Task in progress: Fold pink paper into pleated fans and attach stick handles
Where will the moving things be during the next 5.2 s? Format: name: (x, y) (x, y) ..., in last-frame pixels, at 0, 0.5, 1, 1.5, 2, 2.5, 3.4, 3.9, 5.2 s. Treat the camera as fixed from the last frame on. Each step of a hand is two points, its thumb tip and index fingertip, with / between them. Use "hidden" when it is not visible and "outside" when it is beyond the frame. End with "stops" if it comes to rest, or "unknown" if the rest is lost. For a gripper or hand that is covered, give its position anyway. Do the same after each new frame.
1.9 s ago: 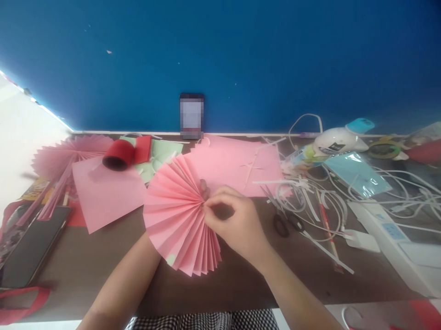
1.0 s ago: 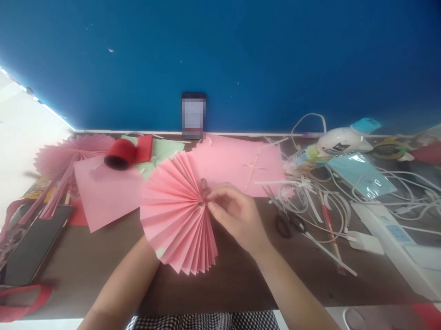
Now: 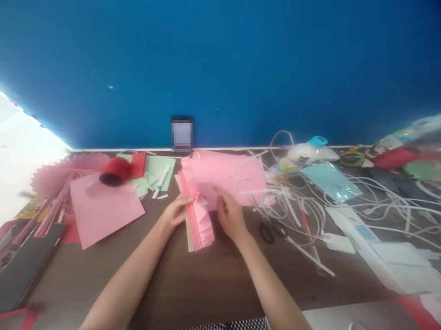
pink pleated paper fan: (196, 209) (199, 189) (209, 177) (213, 184) (211, 194) (217, 198) (202, 185) (205, 182) (226, 205)
left hand: (191, 195)/(195, 190) (193, 188)/(198, 181) (204, 178)/(206, 178) (208, 185)/(209, 185) (195, 197)/(191, 198) (207, 200)/(208, 185) (193, 187)/(195, 186) (197, 191)/(196, 188) (218, 209)/(220, 197)
right hand: (219, 198)/(212, 191) (211, 210)/(203, 201) (219, 198)/(222, 208) (225, 199)/(233, 208) (236, 193)/(226, 189) (238, 194)/(235, 192) (246, 187)/(244, 191) (217, 205)/(219, 209) (240, 185)/(236, 192)

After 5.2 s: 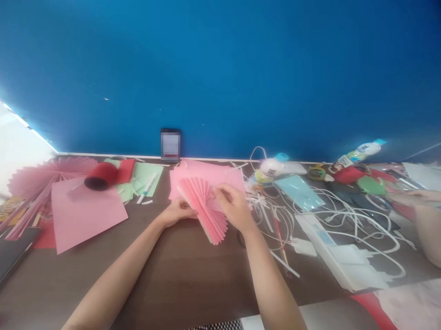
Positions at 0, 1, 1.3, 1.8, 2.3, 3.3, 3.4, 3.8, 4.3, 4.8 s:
pink pleated paper fan: (205, 208) (198, 210) (196, 210) (196, 206) (181, 203) (194, 208) (196, 209) (193, 213) stops
left hand: (198, 213)/(202, 202) (193, 209)/(196, 189) (192, 210)/(195, 189) (187, 207)/(194, 191) (180, 202)/(194, 202) (189, 206)/(195, 201) (191, 211)/(198, 200) (195, 219)/(203, 203) stops
right hand: (215, 190)/(213, 196) (219, 201)/(218, 203) (218, 205)/(216, 199) (220, 210)/(220, 202) (209, 211)/(208, 214) (241, 197)/(233, 195) (225, 204)/(218, 200) (203, 214)/(194, 206) (206, 213)/(195, 203) (209, 211)/(199, 201)

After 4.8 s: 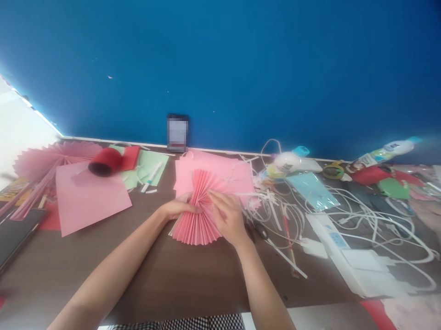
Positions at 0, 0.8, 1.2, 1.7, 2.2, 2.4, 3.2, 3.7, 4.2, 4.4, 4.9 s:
right hand: (216, 205)/(206, 193) (218, 205)/(207, 194) (217, 205)/(206, 194) (217, 205)/(206, 194) (215, 206)/(203, 195) (215, 206)/(203, 196) (211, 208)/(198, 197) (208, 211)/(195, 198) (214, 205)/(209, 202) (208, 209)/(203, 206) (213, 209)/(208, 201)

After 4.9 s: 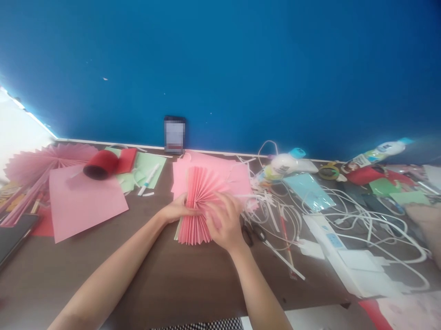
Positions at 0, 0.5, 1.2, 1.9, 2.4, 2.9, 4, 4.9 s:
pink pleated paper fan: (201, 204) (202, 199) (201, 192) (198, 188) (198, 188) (198, 188) (198, 190) (199, 193)
right hand: (211, 212)/(206, 204) (215, 208)/(207, 204) (199, 213)/(196, 203) (194, 206)/(190, 205) (192, 209)/(190, 202) (200, 208)/(198, 201) (203, 204)/(201, 206) (206, 204)/(205, 207)

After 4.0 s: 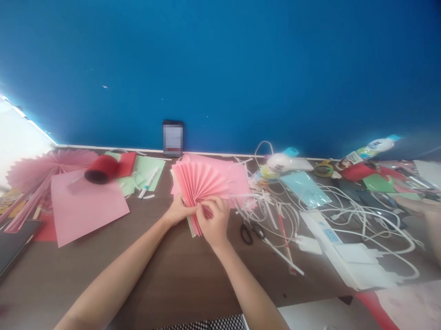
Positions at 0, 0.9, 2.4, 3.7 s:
pink pleated paper fan: (197, 191) (198, 194) (165, 196) (177, 206)
left hand: (202, 208)/(200, 198) (203, 211)/(204, 202) (174, 190)/(182, 180) (198, 206)/(198, 208)
right hand: (202, 204)/(200, 206) (205, 204)/(204, 206) (215, 196)/(209, 195) (208, 210)/(203, 212)

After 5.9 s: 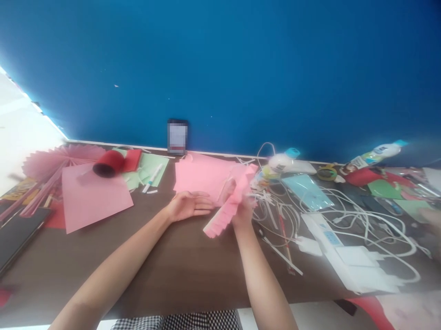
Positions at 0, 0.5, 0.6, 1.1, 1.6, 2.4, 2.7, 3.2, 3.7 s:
pink pleated paper fan: (211, 200) (225, 203) (224, 203) (214, 216) (209, 221) (191, 185) (196, 186) (193, 190) (187, 189)
left hand: (194, 198)/(209, 196) (190, 178)/(200, 175) (182, 172)/(195, 169) (186, 177)/(184, 170) (194, 177)/(196, 174) (184, 169)/(192, 157) (191, 181)/(203, 169) (190, 189)/(193, 179) (182, 185)/(190, 187)

